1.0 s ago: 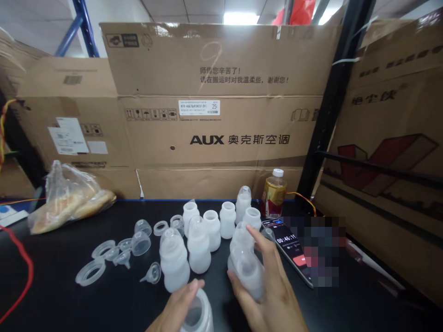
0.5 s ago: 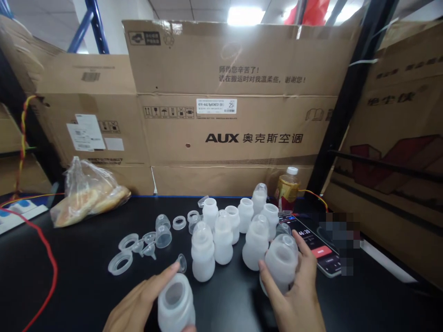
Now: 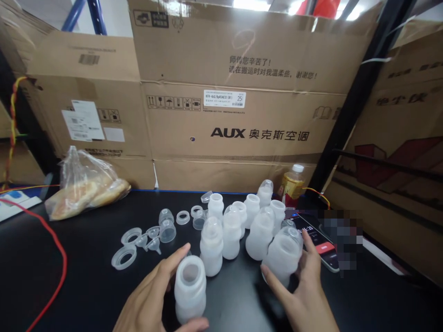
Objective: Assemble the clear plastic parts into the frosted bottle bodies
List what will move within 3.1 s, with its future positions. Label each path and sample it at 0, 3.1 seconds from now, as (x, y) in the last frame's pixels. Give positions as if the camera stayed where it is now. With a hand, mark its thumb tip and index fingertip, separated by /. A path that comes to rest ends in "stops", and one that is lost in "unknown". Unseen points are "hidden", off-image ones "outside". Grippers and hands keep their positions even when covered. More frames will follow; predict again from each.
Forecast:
frosted bottle body: (190, 290) (221, 322)
left hand: (201, 307)/(186, 249) (240, 310)/(216, 271)
right hand: (265, 259)/(302, 232) (227, 313)/(213, 286)

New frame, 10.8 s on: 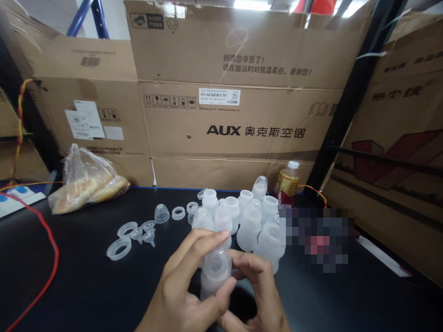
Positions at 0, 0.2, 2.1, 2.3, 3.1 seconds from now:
frosted bottle body: (215, 284) (215, 284) hidden hidden (225, 269)
clear bottle nipple: (217, 261) (217, 261) hidden hidden (226, 244)
clear dome cap: (217, 255) (217, 256) hidden hidden (225, 240)

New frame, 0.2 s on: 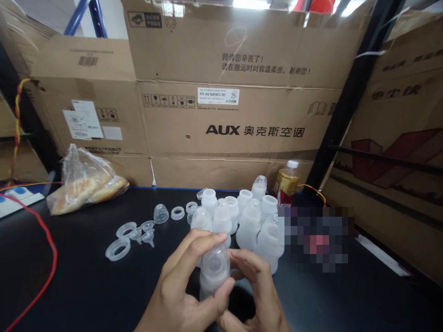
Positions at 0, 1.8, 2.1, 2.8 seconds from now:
frosted bottle body: (214, 284) hidden hidden (224, 268)
clear bottle nipple: (216, 261) hidden hidden (225, 243)
clear dome cap: (216, 255) hidden hidden (225, 239)

